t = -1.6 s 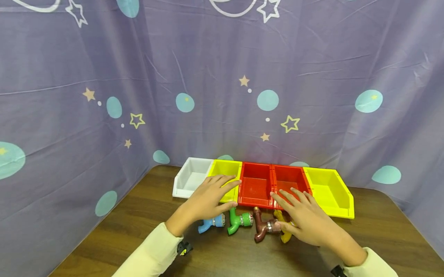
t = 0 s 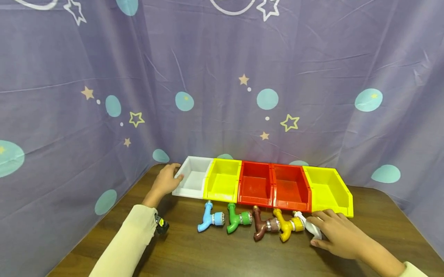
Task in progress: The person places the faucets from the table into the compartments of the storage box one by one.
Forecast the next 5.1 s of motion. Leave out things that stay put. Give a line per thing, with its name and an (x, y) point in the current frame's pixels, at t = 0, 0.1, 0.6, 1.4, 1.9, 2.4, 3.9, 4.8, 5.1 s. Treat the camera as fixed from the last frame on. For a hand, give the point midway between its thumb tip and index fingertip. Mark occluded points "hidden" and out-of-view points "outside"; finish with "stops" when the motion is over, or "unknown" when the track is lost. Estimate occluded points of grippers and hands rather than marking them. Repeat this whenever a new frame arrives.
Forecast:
white faucet: (311, 225) (311, 225) (311, 225) (310, 225) (314, 229) (324, 214) (319, 185) (320, 190) (319, 191)
right hand: (303, 231) (303, 232) (309, 234) (306, 239) (312, 246) (321, 231) (313, 196) stops

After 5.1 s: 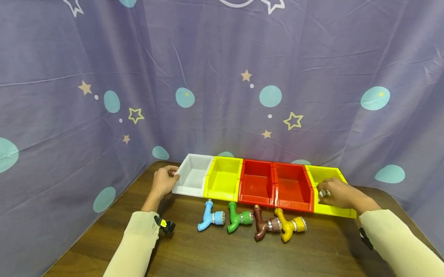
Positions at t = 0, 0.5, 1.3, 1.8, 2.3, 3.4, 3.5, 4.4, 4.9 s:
yellow faucet: (289, 225) (289, 225) (289, 225) (289, 225) (289, 225) (288, 226) (288, 226) (291, 220) (292, 207)
right hand: (315, 199) (318, 196) (315, 203) (300, 215) (289, 226) (281, 243) (282, 243) (287, 236) (286, 222)

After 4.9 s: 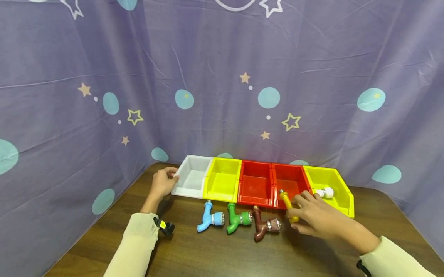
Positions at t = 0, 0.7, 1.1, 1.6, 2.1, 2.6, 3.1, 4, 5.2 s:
yellow faucet: (291, 207) (289, 185) (285, 180) (282, 181) (281, 183) (281, 185) (287, 187) stops
right hand: (286, 222) (283, 201) (278, 193) (277, 195) (276, 195) (279, 197) (279, 196) (276, 203) (252, 238)

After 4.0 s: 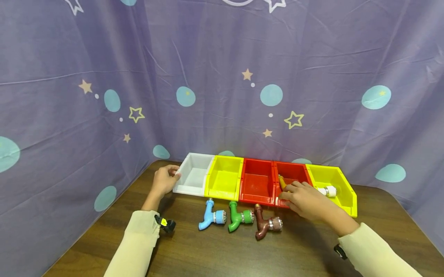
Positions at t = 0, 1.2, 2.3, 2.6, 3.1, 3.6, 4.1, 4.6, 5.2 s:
brown faucet: (266, 224) (266, 224) (264, 221) (263, 214) (257, 199) (252, 187) (252, 178) stops
right hand: (278, 201) (253, 237) (258, 238) (257, 232) (250, 217) (244, 203) (243, 192) stops

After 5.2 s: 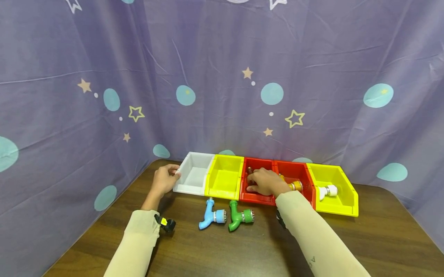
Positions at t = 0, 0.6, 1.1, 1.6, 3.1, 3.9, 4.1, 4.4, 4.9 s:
right hand: (244, 189) (243, 193) (243, 192) (243, 187) (303, 169) (342, 174) (346, 179) (352, 187) (351, 188)

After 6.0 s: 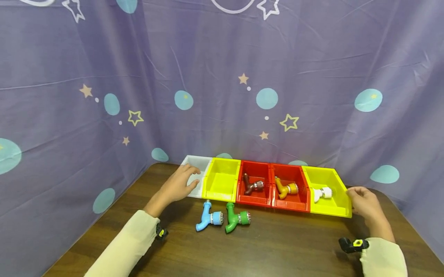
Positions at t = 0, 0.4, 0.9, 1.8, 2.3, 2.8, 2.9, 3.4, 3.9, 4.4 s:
blue faucet: (209, 218) (209, 218) (209, 218) (214, 220) (215, 221) (218, 203) (220, 198) (221, 182) (225, 179) (227, 184)
left hand: (194, 177) (204, 198) (209, 217) (214, 220) (215, 222) (218, 207) (219, 201) (220, 186) (223, 178) (224, 182)

